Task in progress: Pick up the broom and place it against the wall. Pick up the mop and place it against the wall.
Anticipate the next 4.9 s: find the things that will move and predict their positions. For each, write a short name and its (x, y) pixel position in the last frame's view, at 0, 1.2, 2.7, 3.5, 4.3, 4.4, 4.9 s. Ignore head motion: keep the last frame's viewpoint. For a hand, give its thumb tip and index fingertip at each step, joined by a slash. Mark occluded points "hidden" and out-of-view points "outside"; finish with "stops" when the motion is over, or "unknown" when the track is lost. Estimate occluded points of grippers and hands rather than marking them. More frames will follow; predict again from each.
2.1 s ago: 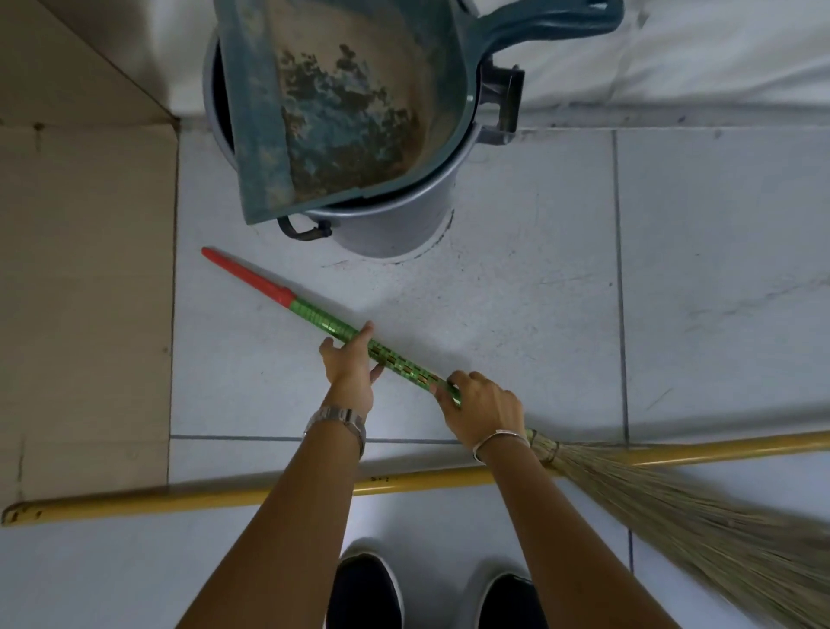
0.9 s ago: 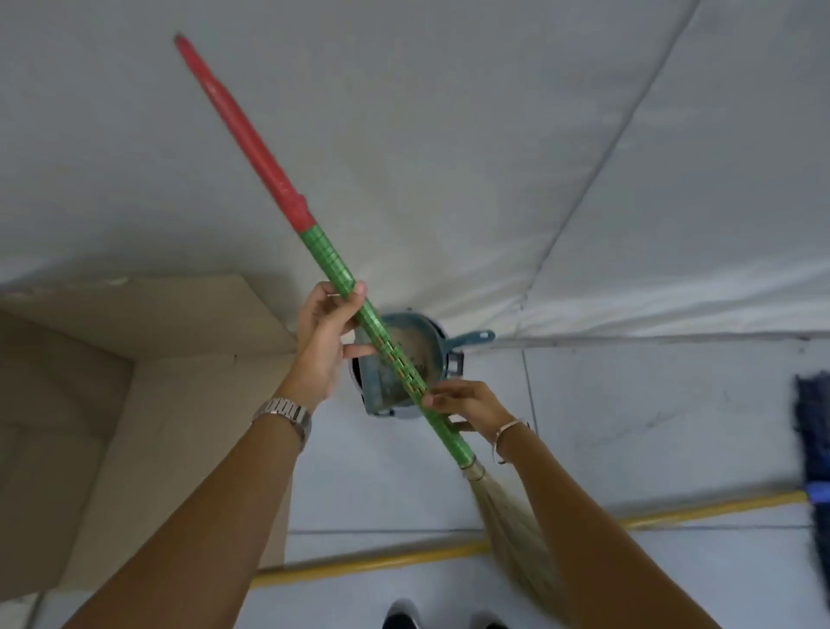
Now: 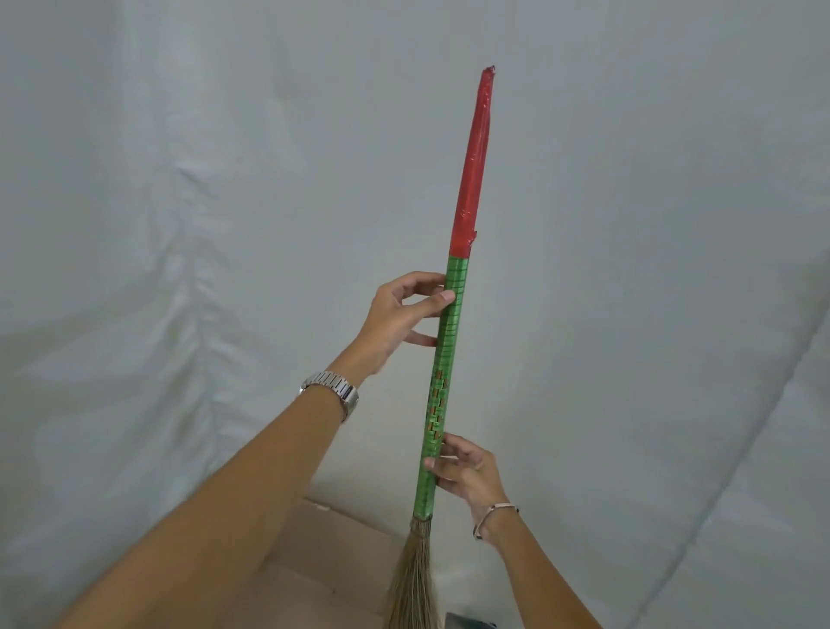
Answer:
straw broom with red and green handle: (433, 434) (202, 378) (223, 425) (217, 455) stops
left hand: (449, 297)/(451, 283) (211, 295)/(211, 287) (223, 379)/(223, 369) (216, 354)/(219, 335) (299, 441)/(315, 402) (312, 484)/(332, 438) (459, 608)/(461, 562)
right hand: (423, 472)/(426, 444) (221, 412)/(234, 396) (228, 443)/(238, 431) (249, 380)/(266, 367) (304, 485)/(341, 451) (324, 530)/(366, 489) outside

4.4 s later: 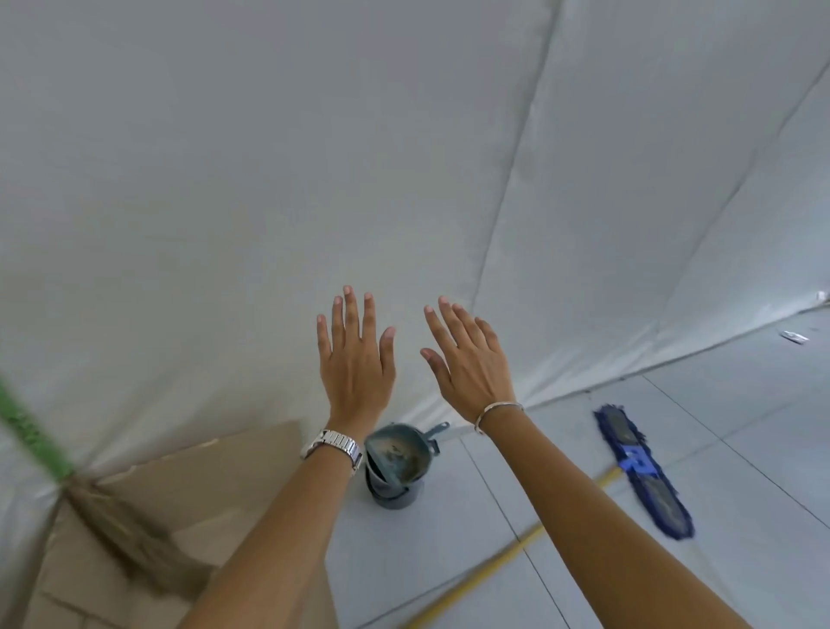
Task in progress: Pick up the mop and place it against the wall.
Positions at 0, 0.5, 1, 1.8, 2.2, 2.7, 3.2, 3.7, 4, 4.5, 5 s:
blue flat mop with yellow handle: (519, 546) (519, 546) (519, 546) (496, 569) (487, 556) (480, 474) (441, 351) (485, 273) (485, 253) (304, 251) (203, 253)
left hand: (389, 327)/(364, 293) (457, 375)/(438, 355) (443, 475)/(421, 466) (400, 612)/outside (398, 600)/(391, 616) (374, 486)/(367, 492) (379, 301)/(370, 300) (458, 171)/(443, 164) (465, 102)/(446, 90) (267, 53)/(246, 36) (146, 78)/(134, 65)
right hand: (425, 348)/(431, 308) (508, 368)/(513, 345) (480, 465)/(478, 449) (455, 588)/(453, 580) (448, 577)/(449, 573) (436, 485)/(434, 485) (432, 366)/(431, 367) (462, 298)/(456, 292) (442, 270)/(423, 265) (278, 262)/(270, 248) (202, 255)/(200, 241)

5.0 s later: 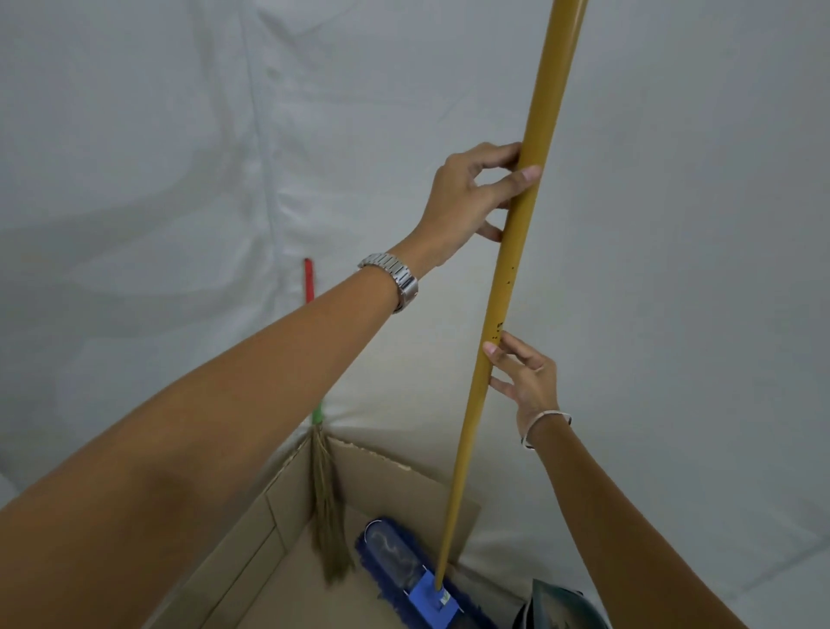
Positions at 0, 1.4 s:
blue flat mop with yellow handle: (484, 370) (398, 276)
left hand: (527, 174)/(522, 157) (409, 175)/(406, 168)
right hand: (483, 347)/(489, 333) (399, 269)/(401, 263)

